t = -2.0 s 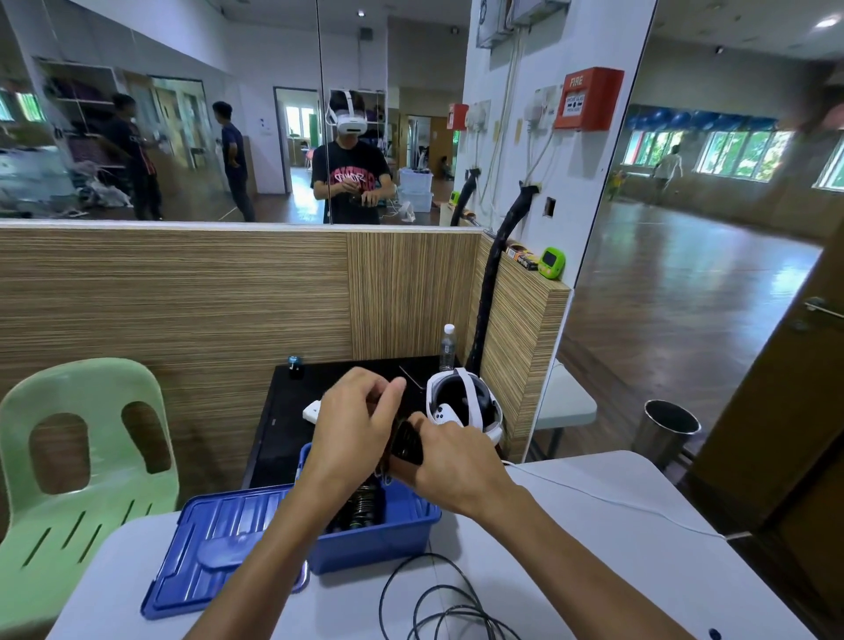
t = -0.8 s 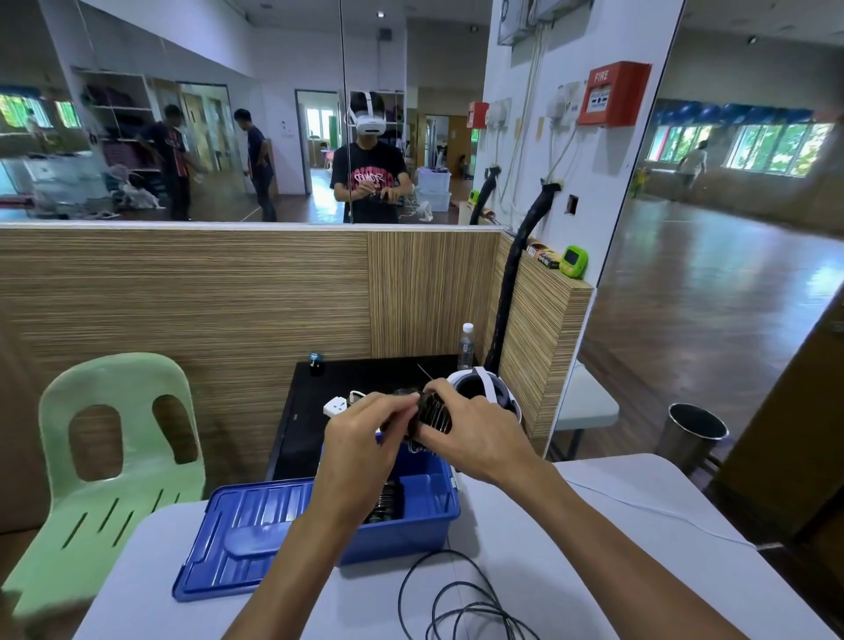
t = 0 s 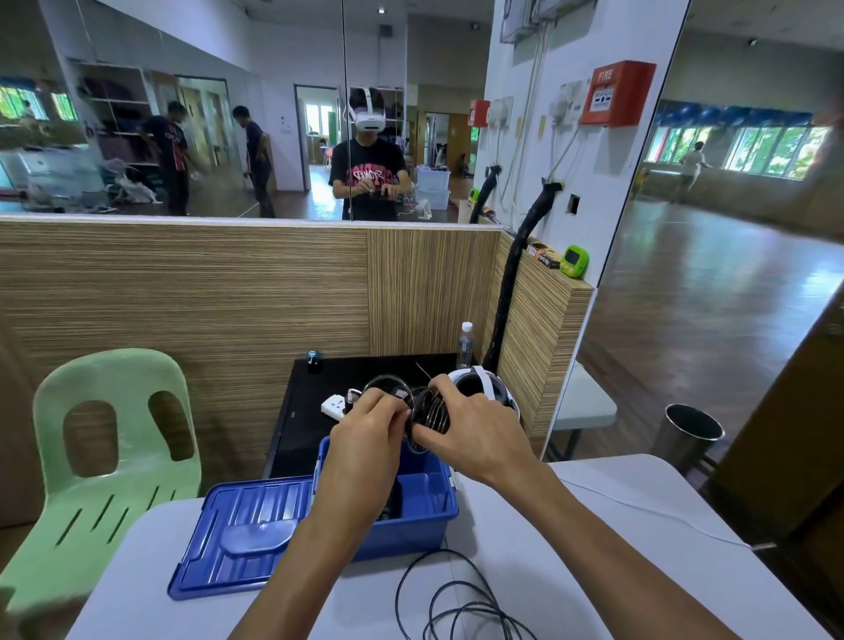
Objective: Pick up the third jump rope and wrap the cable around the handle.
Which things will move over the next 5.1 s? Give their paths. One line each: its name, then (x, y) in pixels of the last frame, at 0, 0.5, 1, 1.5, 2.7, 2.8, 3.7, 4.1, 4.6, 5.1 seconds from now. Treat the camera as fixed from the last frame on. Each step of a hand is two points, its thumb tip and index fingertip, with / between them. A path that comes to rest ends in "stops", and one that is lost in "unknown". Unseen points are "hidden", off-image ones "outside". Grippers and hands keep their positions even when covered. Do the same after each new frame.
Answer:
black jump rope with green-striped handles: (426, 412) (427, 413) (425, 419) (421, 427) (419, 414) (418, 414) (424, 409) (422, 414) (426, 420) (412, 429)
left hand: (404, 410)/(412, 408) (429, 422)/(421, 421) (422, 424)/(415, 431) (413, 419)/(417, 440) (410, 425)/(403, 400) (407, 424)/(400, 403) (415, 440)/(419, 398) (418, 445)/(427, 414) (424, 439)/(417, 432) (419, 431)/(410, 431)
right hand: (409, 418)/(432, 386) (418, 418)/(432, 384) (409, 426)/(433, 383) (407, 426)/(424, 389) (420, 411)/(424, 392) (416, 412)/(421, 392) (426, 405)/(422, 370) (422, 409)/(422, 378) (419, 448)/(413, 375) (427, 456)/(412, 380)

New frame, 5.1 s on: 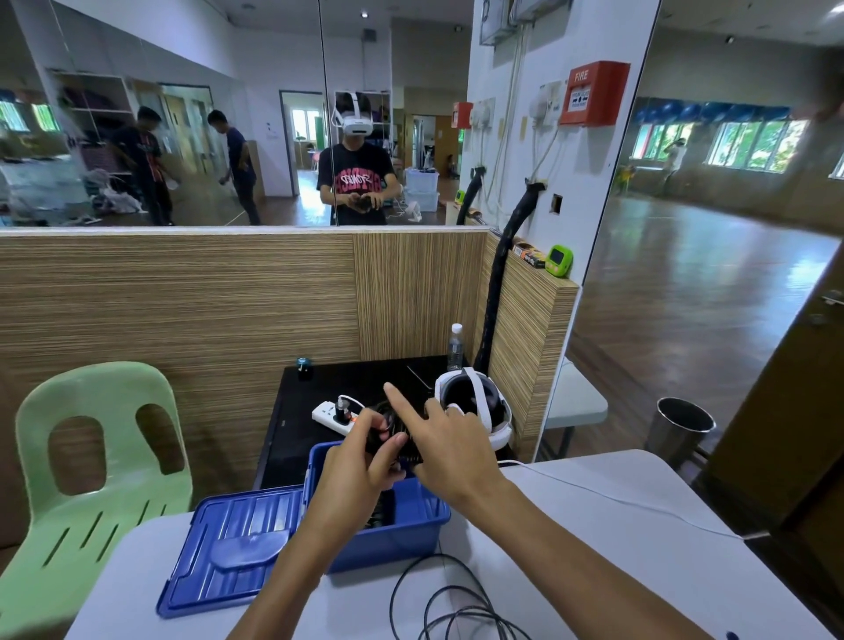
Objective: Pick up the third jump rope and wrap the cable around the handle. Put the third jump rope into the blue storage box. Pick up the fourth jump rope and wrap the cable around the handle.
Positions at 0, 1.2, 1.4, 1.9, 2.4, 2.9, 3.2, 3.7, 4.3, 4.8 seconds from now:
black jump rope with green-striped handles: (398, 435) (411, 441) (395, 467) (400, 458) (403, 464) (399, 487) (402, 491) (409, 498) stops
black jump rope with green-striped handles: (454, 611) (454, 611) (454, 611) (454, 611) (454, 611) (454, 611) (454, 611) (454, 611) outside (465, 555)
left hand: (404, 438)/(394, 438) (408, 447)/(390, 434) (383, 443)/(375, 431) (359, 445)/(349, 425) (354, 471)/(338, 448) (354, 478)/(340, 452) (362, 478)/(351, 454) outside/(525, 614) outside (441, 566)/(448, 527)
right hand: (414, 461)/(397, 386) (414, 477)/(437, 406) (382, 495)/(411, 418) (383, 487)/(392, 433) (396, 493)/(394, 447) (383, 516)/(391, 469) (397, 495)/(403, 447) outside outside (488, 581)/(483, 507)

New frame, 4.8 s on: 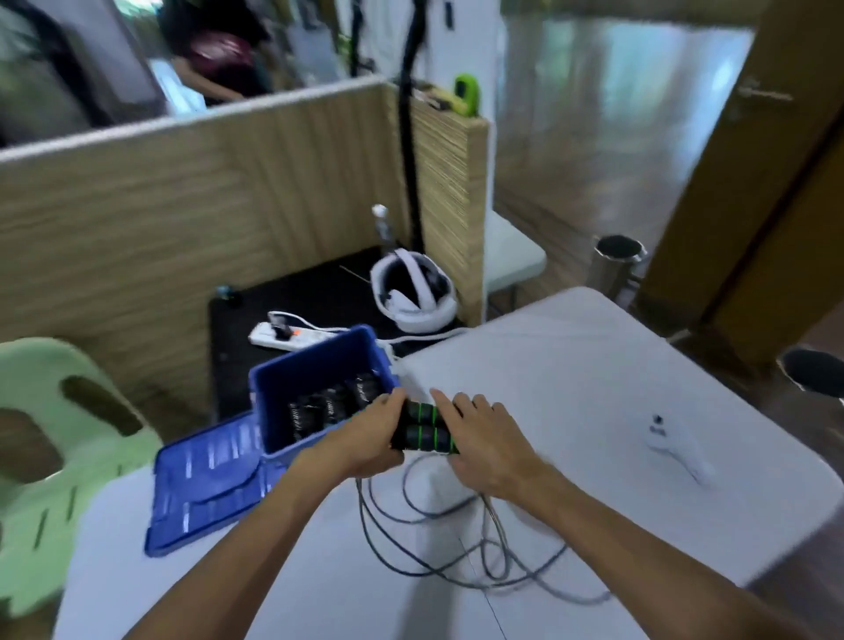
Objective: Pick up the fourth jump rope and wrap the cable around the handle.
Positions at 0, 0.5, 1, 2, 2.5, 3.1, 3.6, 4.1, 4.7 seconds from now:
black jump rope with green-striped handles: (423, 428) (267, 326) (258, 254) (278, 210) (289, 255) (350, 328) (326, 292) (324, 297) (326, 349)
left hand: (397, 444)/(399, 409) (223, 371)/(221, 326) (171, 328)/(211, 327) (305, 257)/(342, 284) (326, 286)/(345, 324) (332, 273)/(321, 310) (333, 308)/(352, 303) (354, 328)/(377, 351) (313, 359)/(306, 378)
right hand: (445, 444)/(429, 382) (289, 347)/(258, 287) (280, 269)/(265, 228) (259, 275)/(300, 212) (302, 283)/(297, 254) (359, 330)/(338, 263) (354, 305)/(358, 278) (357, 304)/(354, 280) (342, 376)/(327, 343)

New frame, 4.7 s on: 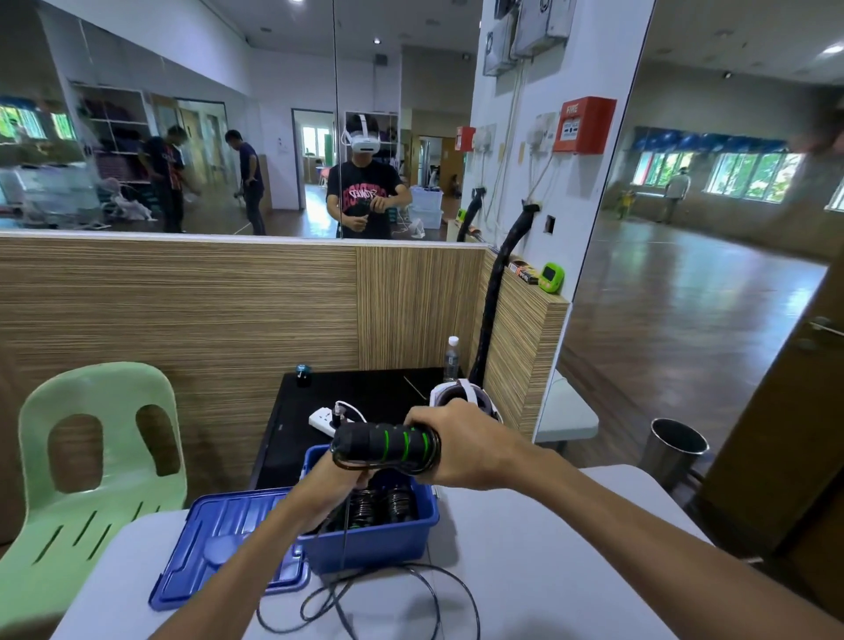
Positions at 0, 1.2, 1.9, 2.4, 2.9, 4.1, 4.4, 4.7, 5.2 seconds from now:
black jump rope with green-striped handles: (392, 446) (406, 489) (411, 458) (402, 415) (405, 422) (396, 513) (394, 503) (406, 489) (422, 418)
left hand: (384, 451)/(375, 466) (431, 385)/(388, 415) (424, 435)/(403, 448) (396, 435)/(431, 459) (418, 440)/(435, 463) (387, 428)/(385, 436) (380, 420)/(382, 423) (394, 422)/(401, 418) (445, 495)/(423, 489)
right hand: (411, 473)/(406, 442) (392, 503)/(418, 455) (390, 462)/(419, 425) (411, 435)/(426, 397) (419, 438)/(435, 406) (413, 535)/(416, 490) (406, 523)/(415, 469) (406, 499)/(423, 456) (424, 436)/(428, 375)

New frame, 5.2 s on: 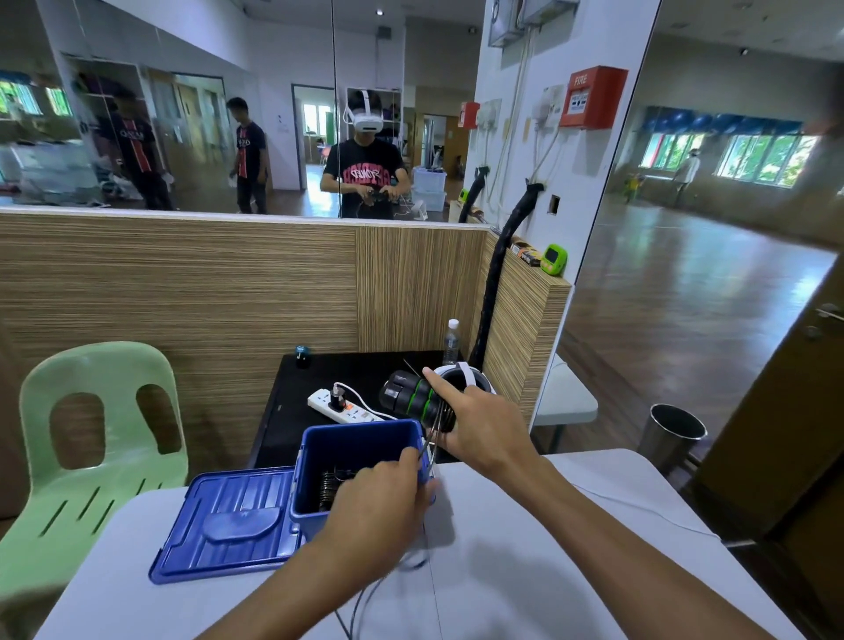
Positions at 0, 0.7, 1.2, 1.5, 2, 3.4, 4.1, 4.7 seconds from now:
black jump rope with green-striped handles: (418, 400) (418, 394) (406, 400) (405, 392) (399, 423) (402, 395) (408, 403) (400, 397)
left hand: (439, 476)/(417, 470) (429, 424)/(444, 457) (430, 427)/(420, 472) (413, 438)/(404, 480) (402, 442)/(403, 477) (402, 477)/(396, 417) (413, 432)/(425, 453) (390, 436)/(390, 484)
right hand: (419, 418)/(425, 356) (430, 409)/(438, 346) (419, 419)/(425, 367) (409, 416)/(426, 375) (397, 458)/(406, 401) (395, 414)/(405, 346) (407, 425)/(415, 356) (398, 425)/(406, 375)

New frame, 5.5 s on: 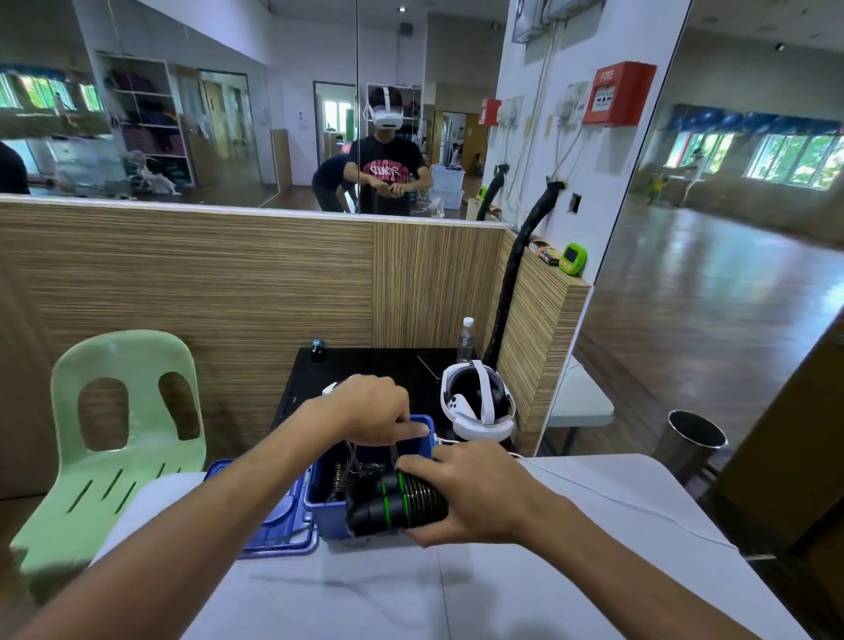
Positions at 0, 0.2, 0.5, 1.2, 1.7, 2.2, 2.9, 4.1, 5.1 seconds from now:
black jump rope with green-striped handles: (400, 501) (408, 461) (414, 410) (420, 405) (445, 385) (435, 387) (433, 385) (412, 456) (438, 383)
left hand: (430, 421)/(380, 429) (419, 408)/(396, 408) (399, 426)/(410, 392) (432, 451)/(409, 433) (405, 461)/(385, 441) (439, 389)/(440, 415) (424, 409)/(424, 453) (439, 401)/(399, 402) (421, 402)/(422, 433)
right hand: (404, 519)/(404, 456) (407, 473)/(418, 417) (406, 431)/(408, 366) (415, 424)/(423, 358) (440, 398)/(455, 342) (432, 410)/(444, 354) (430, 401)/(450, 360) (400, 480)/(415, 425) (426, 401)/(445, 344)

